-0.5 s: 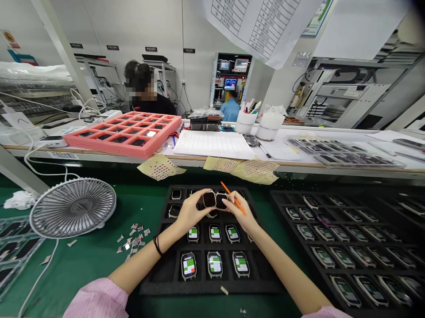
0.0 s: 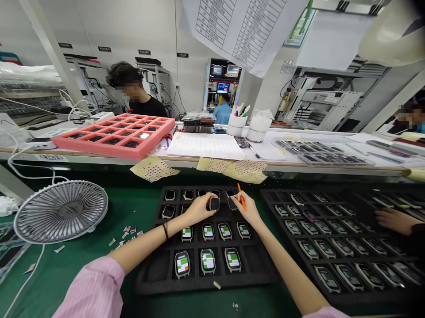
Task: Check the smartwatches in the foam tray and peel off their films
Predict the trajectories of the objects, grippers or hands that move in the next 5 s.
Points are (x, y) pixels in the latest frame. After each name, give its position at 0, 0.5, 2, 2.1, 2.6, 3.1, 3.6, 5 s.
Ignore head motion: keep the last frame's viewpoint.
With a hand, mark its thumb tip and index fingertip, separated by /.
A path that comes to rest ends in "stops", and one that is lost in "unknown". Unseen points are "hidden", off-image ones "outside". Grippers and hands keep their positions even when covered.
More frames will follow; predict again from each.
orange pry stick: (242, 197) (242, 196) (205, 201) (208, 198) (211, 200) stops
silver smartwatch: (214, 204) (221, 211) hidden hidden hidden hidden hidden hidden
purple smartwatch: hidden (165, 235) (181, 212) (185, 208) (190, 209) (193, 203) (191, 206) (189, 204)
silver smartwatch: (187, 233) (187, 233) (195, 206) (199, 203) (204, 208) stops
left hand: (213, 211)/(218, 200) (193, 203)/(191, 203) (184, 208)/(183, 204) (189, 208)/(188, 201) (198, 219)/(193, 202) (197, 209)/(196, 196) (190, 198)/(195, 197) (191, 198)/(194, 196)
right hand: (231, 196)/(240, 202) (231, 195)/(237, 204) (196, 205)/(195, 199) (199, 205)/(198, 197) (203, 200)/(202, 202) (203, 205)/(202, 199) (201, 208)/(202, 200) (206, 201)/(202, 200)

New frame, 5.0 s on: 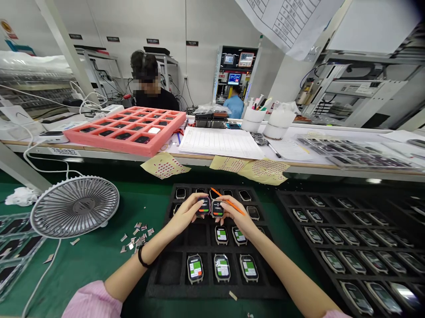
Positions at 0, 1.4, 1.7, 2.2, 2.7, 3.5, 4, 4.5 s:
left hand: (205, 200)/(208, 196) (203, 199)/(206, 195) (203, 198)/(207, 197) (207, 205)/(207, 194) (207, 203)/(207, 202) (207, 201)/(205, 204) (207, 206)/(209, 196) (210, 210)/(208, 198)
right hand: (221, 203)/(217, 202) (218, 208)/(217, 202) (220, 203)/(216, 202) (217, 211)/(216, 200) (219, 205)/(219, 203) (220, 203)/(222, 204) (216, 210)/(218, 200) (219, 206)/(218, 199)

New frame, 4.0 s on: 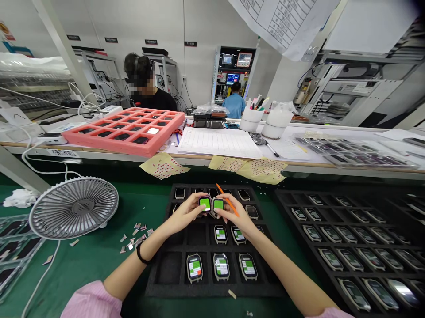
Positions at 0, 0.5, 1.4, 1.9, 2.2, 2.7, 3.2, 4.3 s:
orange pry stick: (228, 201) (228, 200) (223, 202) (222, 205) (217, 209) (226, 215) (227, 215) (243, 205)
purple smartwatch: (205, 204) (201, 205) (206, 208) (208, 211) (206, 214) (208, 219) (209, 220) (208, 208)
silver smartwatch: (218, 205) (217, 207) (215, 207) (215, 210) (216, 213) (216, 218) (217, 219) (212, 208)
left hand: (206, 206)/(208, 196) (209, 209)/(207, 198) (206, 217)/(211, 200) (209, 218)/(214, 203) (200, 217)/(210, 207) (213, 226)/(217, 210) (209, 226)/(218, 212) (209, 218)/(209, 199)
right hand: (215, 209)/(217, 199) (218, 205)/(217, 198) (210, 214)/(212, 202) (213, 209)/(211, 202) (205, 220)/(204, 201) (215, 223)/(204, 211) (212, 226)/(206, 211) (244, 201)/(228, 207)

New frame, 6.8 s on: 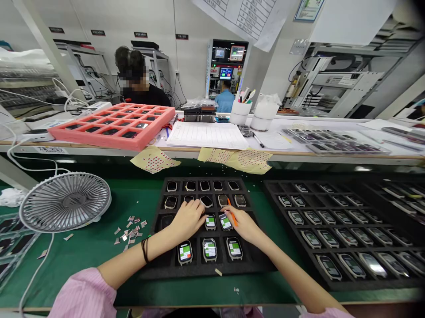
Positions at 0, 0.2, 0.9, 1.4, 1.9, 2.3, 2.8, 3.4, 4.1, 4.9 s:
orange pry stick: (232, 212) (232, 213) (230, 189) (228, 193) (227, 194) stops
silver smartwatch: (210, 223) (211, 224) (211, 222) (201, 203) (202, 205) (202, 205) (201, 204) (201, 203) (200, 202) (198, 200)
silver smartwatch: (226, 222) (226, 222) (218, 193) (217, 197) (215, 199) stops
left hand: (207, 217)/(201, 216) (214, 217)/(207, 217) (212, 233)/(217, 215) (207, 213)/(206, 193) (205, 205)/(207, 196) (208, 208)/(207, 196) (206, 204)/(206, 197) (203, 201)/(205, 196) (202, 200)/(205, 194) (204, 204)/(203, 193)
right hand: (226, 212)/(220, 214) (225, 212)/(219, 215) (218, 197)/(218, 185) (215, 203)/(216, 191) (215, 202)/(215, 192) (216, 201)/(215, 193) (218, 198)/(215, 193) (217, 199)/(214, 194) (219, 196)/(216, 194) (214, 204)/(214, 194)

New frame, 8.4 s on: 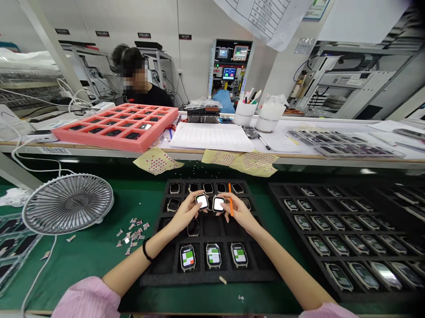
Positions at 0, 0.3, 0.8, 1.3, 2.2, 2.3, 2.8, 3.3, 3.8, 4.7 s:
orange pry stick: (231, 200) (231, 199) (233, 199) (232, 200) (231, 200) (231, 199) (230, 201) (220, 205) (223, 214) (239, 199)
silver smartwatch: (202, 201) (201, 202) (199, 204) (197, 204) (202, 201) (200, 201) (205, 205) (205, 211) (208, 217) (207, 212)
silver smartwatch: (218, 204) (219, 205) (222, 207) (223, 207) (222, 204) (222, 203) (220, 205) (212, 210) (215, 216) (214, 211)
left hand: (205, 202)/(205, 192) (204, 201)/(204, 192) (205, 202)/(204, 195) (205, 201)/(202, 196) (206, 206)/(204, 189) (206, 204)/(204, 190) (209, 213)/(207, 197) (206, 216)/(212, 204) (212, 226)/(217, 207) (211, 221)/(215, 203)
right hand: (220, 203)/(218, 198) (219, 207)/(219, 198) (219, 206)/(220, 200) (219, 206)/(221, 201) (218, 211)/(220, 198) (219, 209)/(220, 197) (221, 200)/(219, 197) (210, 212)/(208, 200) (216, 219)/(209, 208) (233, 196)/(224, 190)

